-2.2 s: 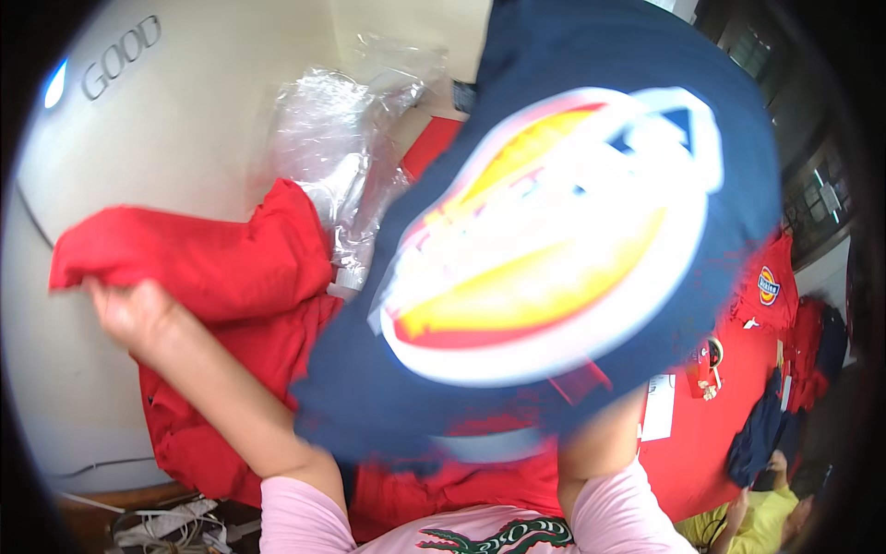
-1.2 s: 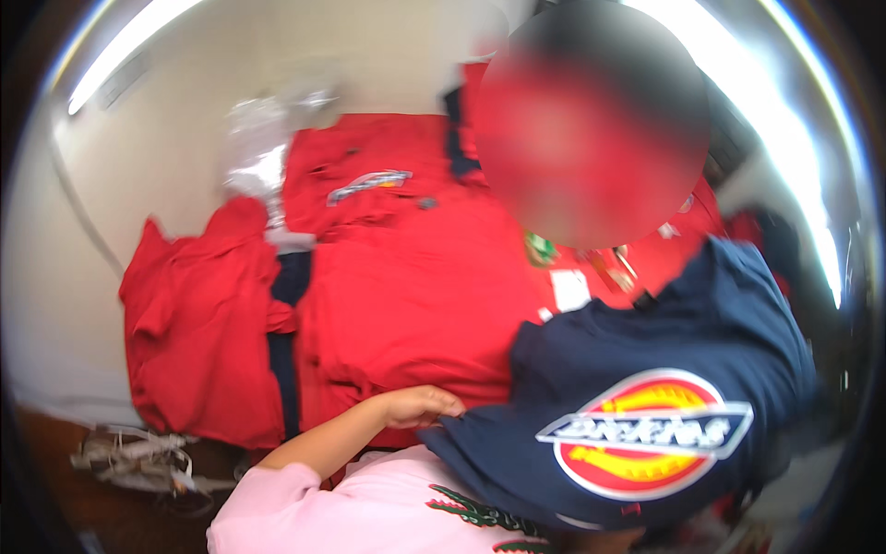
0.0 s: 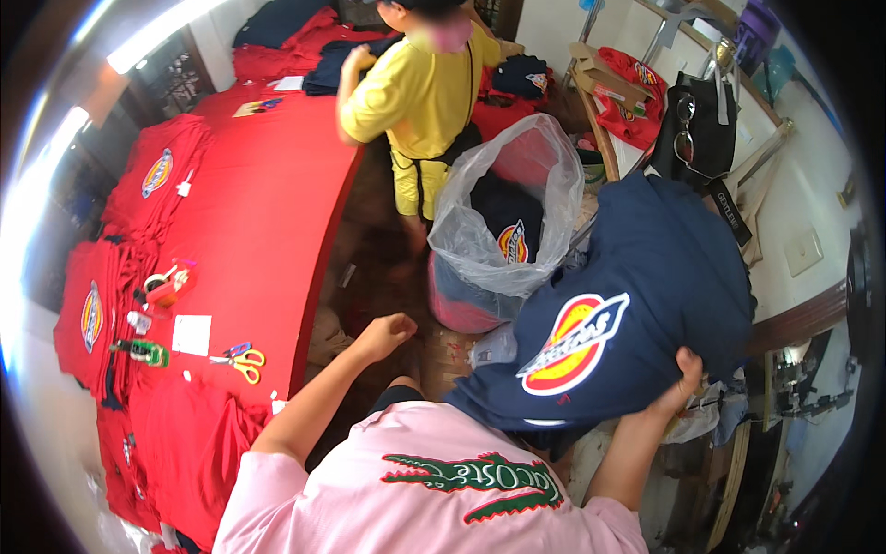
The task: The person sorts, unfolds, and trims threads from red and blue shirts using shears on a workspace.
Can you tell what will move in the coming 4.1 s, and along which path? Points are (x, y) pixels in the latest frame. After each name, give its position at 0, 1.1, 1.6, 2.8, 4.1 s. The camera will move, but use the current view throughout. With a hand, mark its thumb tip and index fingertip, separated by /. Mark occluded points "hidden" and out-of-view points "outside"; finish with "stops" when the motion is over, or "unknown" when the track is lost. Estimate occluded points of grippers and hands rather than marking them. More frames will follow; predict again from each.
stack of navy Dickies shirts: (630, 312) (563, 138) (540, 194) (515, 196) (511, 214)
large clear plastic sack: (505, 222) (505, 222) (505, 222) (513, 145) (517, 214)
left hand: (407, 335)/(414, 329) (512, 326)/(539, 325) (540, 304)/(561, 299) (513, 121)/(514, 126) (481, 200)/(467, 164)
right hand: (687, 350)/(677, 309) (629, 133)/(621, 128) (593, 213)/(579, 201) (551, 188)/(553, 184) (507, 213)/(518, 207)

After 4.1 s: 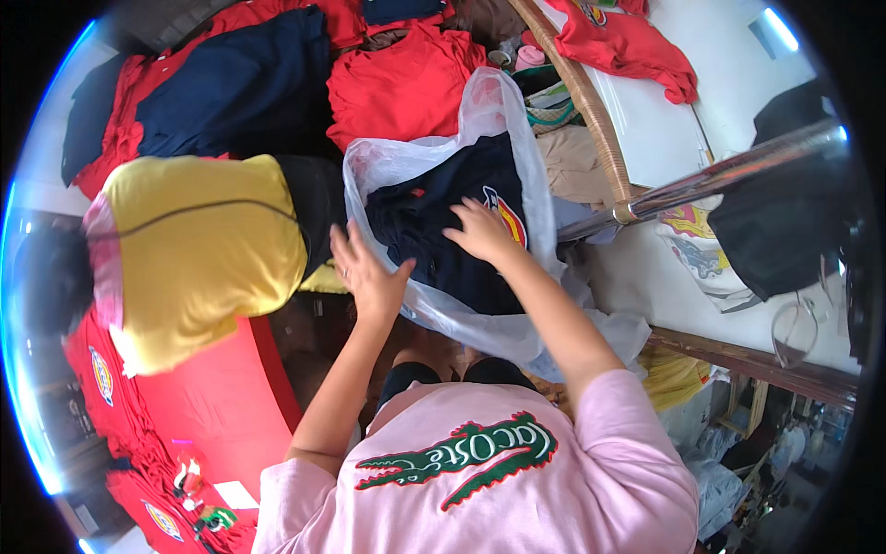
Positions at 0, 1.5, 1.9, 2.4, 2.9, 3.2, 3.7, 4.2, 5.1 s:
left hand: (402, 257)/(355, 224) outside/(346, 553) outside outside outside outside outside outside outside
right hand: (444, 233)/(456, 208) (268, 506)/(258, 497) (266, 518)/(260, 513) outside outside outside outside outside outside

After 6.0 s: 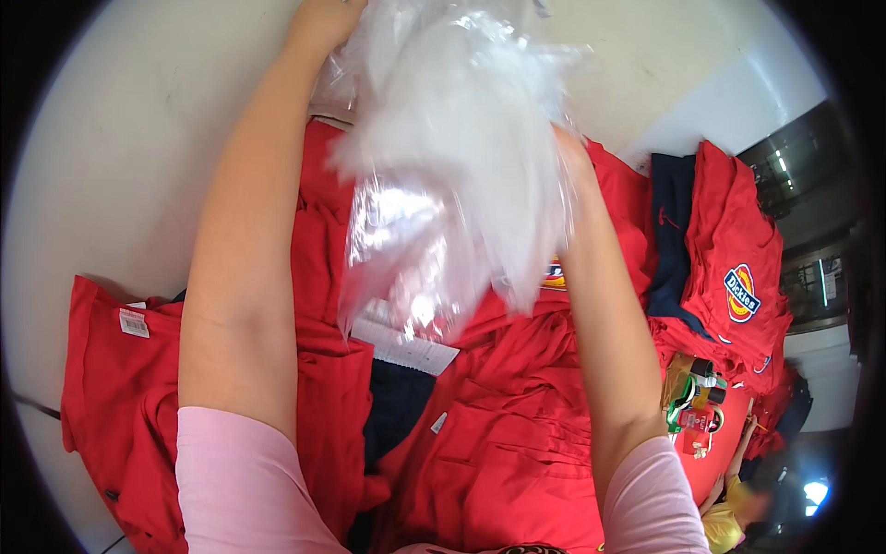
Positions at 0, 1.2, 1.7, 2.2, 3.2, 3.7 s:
bundle of clear plastic bags: (464, 152) (376, 97) (356, 91) (420, 85) (418, 49) (392, 69)
left hand: outside/(357, 7) (363, 60)/(366, 17) (400, 71)/outside (402, 83)/(430, 25) (398, 165)/(407, 100) (256, 100)/(262, 81)
right hand: (515, 124)/(503, 117) (438, 149)/(434, 109) (405, 55)/(414, 58) (478, 100)/(472, 78) (670, 447)/(673, 431) (502, 132)/(524, 118)

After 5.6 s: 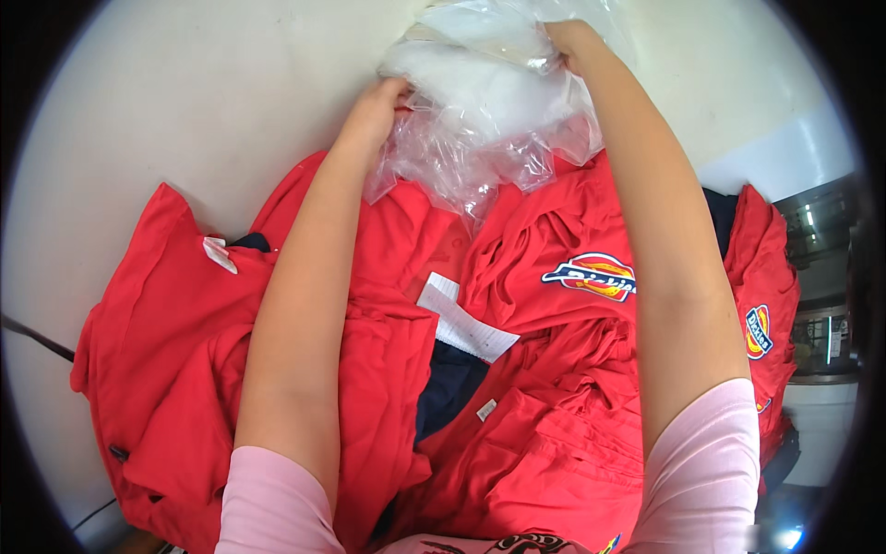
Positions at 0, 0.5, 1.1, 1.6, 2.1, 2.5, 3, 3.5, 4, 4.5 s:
bundle of clear plastic bags: (485, 90) (538, 91) (540, 101) (533, 95) (522, 83) (490, 107) (531, 105) (531, 105) (531, 105) (511, 96)
flat pack of folded plastic bags: hidden hidden hidden (619, 87) (727, 95) (535, 35) (507, 35) stops
crumpled clear plastic bag: (415, 159) (415, 159) (415, 159) (415, 159) (415, 159) (415, 159) (439, 166) (511, 186) (575, 241) (510, 189)
left hand: (426, 75)/(424, 86) (498, 141)/(552, 70) (518, 74)/(548, 55) (532, 100)/(549, 69) (532, 108)/(546, 77) (530, 121)/(532, 84) (470, 169)/(447, 121) (487, 188)/(514, 162) (463, 135)/(465, 156) (480, 102)/(484, 94)
right hand: (552, 27)/(557, 43) (667, 113)/(671, 107) (640, 155)/(658, 144) (642, 105)/(648, 95) (779, 95)/(778, 91) (476, 55)/(497, 31) (620, 164)/(622, 137) (574, 259)/(560, 214) (608, 260)/(613, 240) (492, 232)/(492, 200)

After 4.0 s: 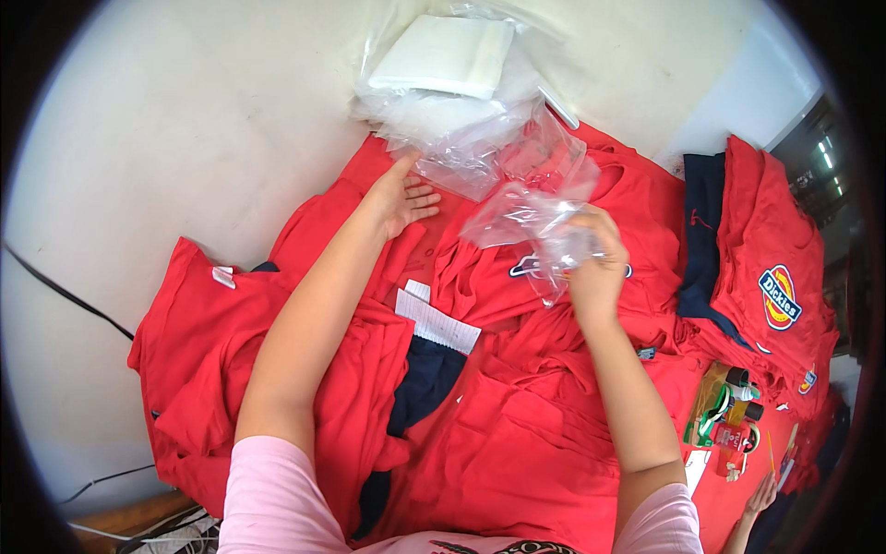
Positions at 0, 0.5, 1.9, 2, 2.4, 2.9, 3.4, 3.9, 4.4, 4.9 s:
bundle of clear plastic bags: (450, 118) (436, 116) (472, 116) (482, 116) (491, 122) (459, 121) (461, 121) (456, 115) (483, 129) (462, 127)
crumpled clear plastic bag: (540, 233) (476, 196) (510, 140) (514, 128) (518, 152) (500, 139) (497, 151) (486, 148) hidden hidden
left hand: (418, 159)/(430, 176) (430, 125)/(435, 117) (452, 101)/(452, 93) (455, 102)/(455, 96) (456, 126)/(455, 116) (453, 125)/(451, 115) (449, 120)/(444, 110) (442, 117)/(437, 102) (391, 132)/(391, 121) (418, 105)/(428, 68)
right hand: (564, 243)/(559, 222) (459, 239)/(452, 210) (449, 162)/(459, 153) (462, 136)/(470, 129) (463, 164)/(464, 159) (478, 194)/(474, 179) (449, 181)/(455, 153) (439, 183)/(441, 166) (577, 105)/(583, 91) (580, 100)/(588, 85)

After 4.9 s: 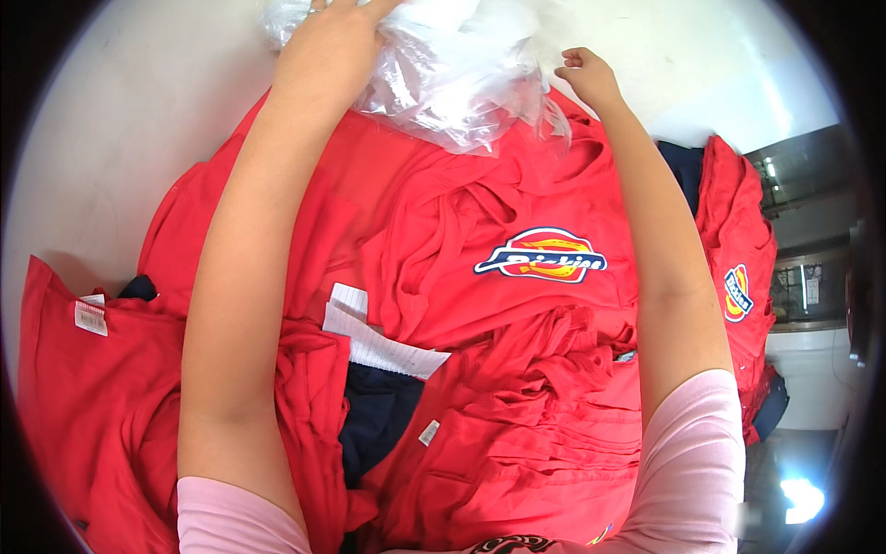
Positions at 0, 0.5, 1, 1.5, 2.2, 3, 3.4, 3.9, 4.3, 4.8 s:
bundle of clear plastic bags: (443, 66) (436, 58) (455, 61) (441, 62) (473, 68) (456, 44) (439, 54) (439, 54) (439, 54) hidden
flat pack of folded plastic bags: hidden (557, 23) (706, 59) outside outside outside outside hidden hidden hidden
left hand: (373, 33)/outside (378, 33)/outside (381, 43)/outside (394, 32)/outside (402, 75)/outside (371, 94)/(426, 2) unknown
right hand: (558, 66)/(567, 52) (583, 56)/(591, 55) (748, 103)/(737, 98) outside (527, 121)/(535, 103) (667, 457)/(695, 435) (636, 496)/(660, 477) (632, 528)/(645, 516) (627, 528)/(631, 521) outside

